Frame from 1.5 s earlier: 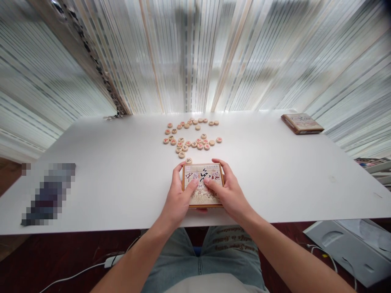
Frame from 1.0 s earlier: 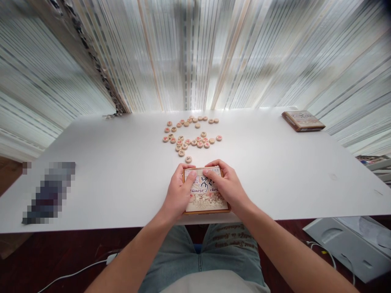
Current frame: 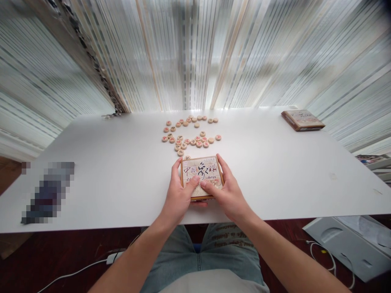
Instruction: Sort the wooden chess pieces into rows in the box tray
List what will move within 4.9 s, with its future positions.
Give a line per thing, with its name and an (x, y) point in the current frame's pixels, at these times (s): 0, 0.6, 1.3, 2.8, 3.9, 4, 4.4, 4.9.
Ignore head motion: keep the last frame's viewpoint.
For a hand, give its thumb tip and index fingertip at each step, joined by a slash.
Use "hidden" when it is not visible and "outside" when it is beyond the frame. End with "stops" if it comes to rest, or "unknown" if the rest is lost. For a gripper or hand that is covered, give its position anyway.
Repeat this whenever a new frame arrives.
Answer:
closed Chinese chess box: (202, 177) (214, 177) (341, 158) (355, 139) (333, 143) stops
printed chess box lid: (302, 120) (302, 120) (302, 120) (302, 120) (293, 113) (287, 118) (258, 139) (218, 167)
left hand: (201, 174)/(183, 159) (204, 174)/(194, 157) (315, 183)/(302, 156) (337, 154)/(324, 137) (246, 170)/(247, 155) (239, 172)/(241, 157) (221, 187)/(226, 166) (201, 198)/(200, 173)
right hand: (201, 180)/(216, 154) (223, 169)/(228, 153) (328, 157)/(325, 144) (337, 139)/(341, 134) (293, 119)/(300, 115) unknown

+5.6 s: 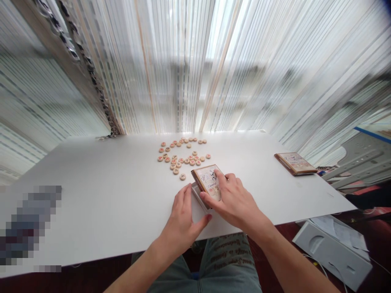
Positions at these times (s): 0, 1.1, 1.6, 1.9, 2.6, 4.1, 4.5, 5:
closed Chinese chess box: (295, 164) (295, 164) (295, 164) (295, 164) (293, 159) (283, 160) stops
printed chess box lid: (210, 183) (269, 138) (271, 137) (269, 137) (269, 141) stops
white box tray: (200, 198) (211, 192) (211, 192) (212, 191) (212, 191) (199, 201) stops
left hand: (207, 212)/(194, 184) (207, 206)/(198, 179) (207, 206)/(197, 179) (208, 206)/(198, 178) (209, 205)/(198, 178) (165, 158)/(160, 166) (164, 160)/(155, 166) (163, 159)/(154, 166)
right hand: (204, 190)/(215, 170) (276, 135)/(279, 135) (270, 141)/(272, 138) (269, 142)/(272, 140) (288, 159)/(291, 154) (216, 149)/(215, 153) (213, 151)/(214, 156) (208, 144)/(207, 147)

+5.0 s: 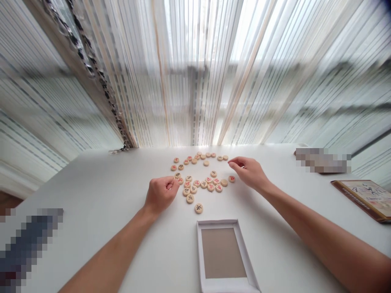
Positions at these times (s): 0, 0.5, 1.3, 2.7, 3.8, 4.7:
left hand: (175, 181)/(164, 190) (175, 180)/(164, 189) (178, 182)/(166, 192) (195, 158)/(196, 155) (195, 157)/(197, 161) (188, 143)/(189, 145)
right hand: (230, 162)/(229, 166) (208, 156)/(207, 152) (206, 163)/(204, 164) (202, 160)/(201, 155) (204, 158)/(205, 156) (204, 170)/(201, 164)

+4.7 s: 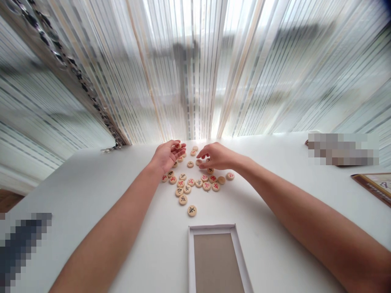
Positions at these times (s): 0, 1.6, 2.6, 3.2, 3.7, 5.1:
red general wooden chess piece: (177, 146) hidden (173, 176) (179, 195) (205, 215) (211, 225)
left hand: (181, 138)/(184, 140) (198, 144)/(196, 142) (180, 178)/(181, 177) (183, 194)/(186, 194) (213, 215)/(217, 208) (216, 223)/(221, 217)
right hand: (200, 166)/(197, 160) (217, 162)/(220, 161) (222, 176)/(230, 175) (227, 212)/(232, 210) (203, 219)/(202, 212) (211, 225)/(210, 221)

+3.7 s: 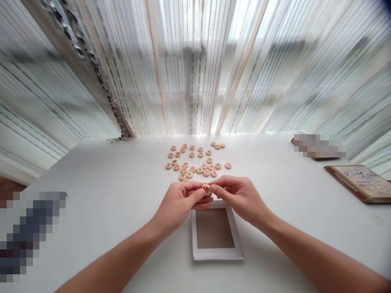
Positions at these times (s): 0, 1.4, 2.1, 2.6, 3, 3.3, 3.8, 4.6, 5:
red general wooden chess piece: (206, 190) (212, 197) (212, 194) (217, 199) (215, 197) (214, 195) (219, 200) stops
left hand: (214, 188)/(215, 186) (216, 193)/(219, 192) (217, 197)/(217, 187) (218, 207)/(221, 191) (218, 205)/(219, 188) (218, 202)/(218, 187) (217, 209)/(226, 193) stops
right hand: (205, 191)/(204, 188) (212, 195)/(210, 194) (211, 200)/(210, 191) (211, 208)/(218, 199) (216, 191)/(218, 200) (214, 202)/(214, 194) (214, 213)/(220, 200) (214, 206)/(216, 202) (216, 218)/(220, 201)

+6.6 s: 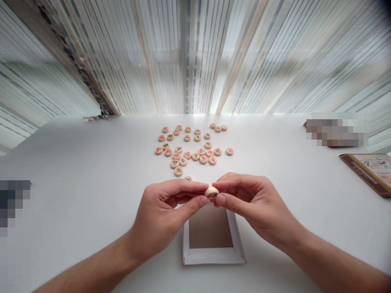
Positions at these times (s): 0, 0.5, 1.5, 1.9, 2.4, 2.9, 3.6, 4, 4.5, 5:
red general wooden chess piece: (211, 193) (211, 192) (210, 192) (210, 193) (211, 195) (212, 197) (215, 200) (215, 198) (215, 202) (211, 201)
left hand: (211, 199)/(213, 188) (211, 200)/(213, 184) (208, 199)/(215, 183) (209, 201)/(212, 186) (207, 200)/(214, 191) (212, 209)/(215, 187) (214, 209)/(218, 194) (216, 208)/(222, 194) (218, 213)/(225, 197) (208, 203)/(211, 201)
right hand: (212, 202)/(212, 192) (214, 195)/(208, 181) (212, 203)/(210, 186) (212, 203)/(210, 186) (211, 195)/(201, 191) (216, 190)/(212, 214) (215, 193)/(214, 208) (210, 220)/(212, 205) (211, 220)/(213, 211) (212, 207)/(203, 199)

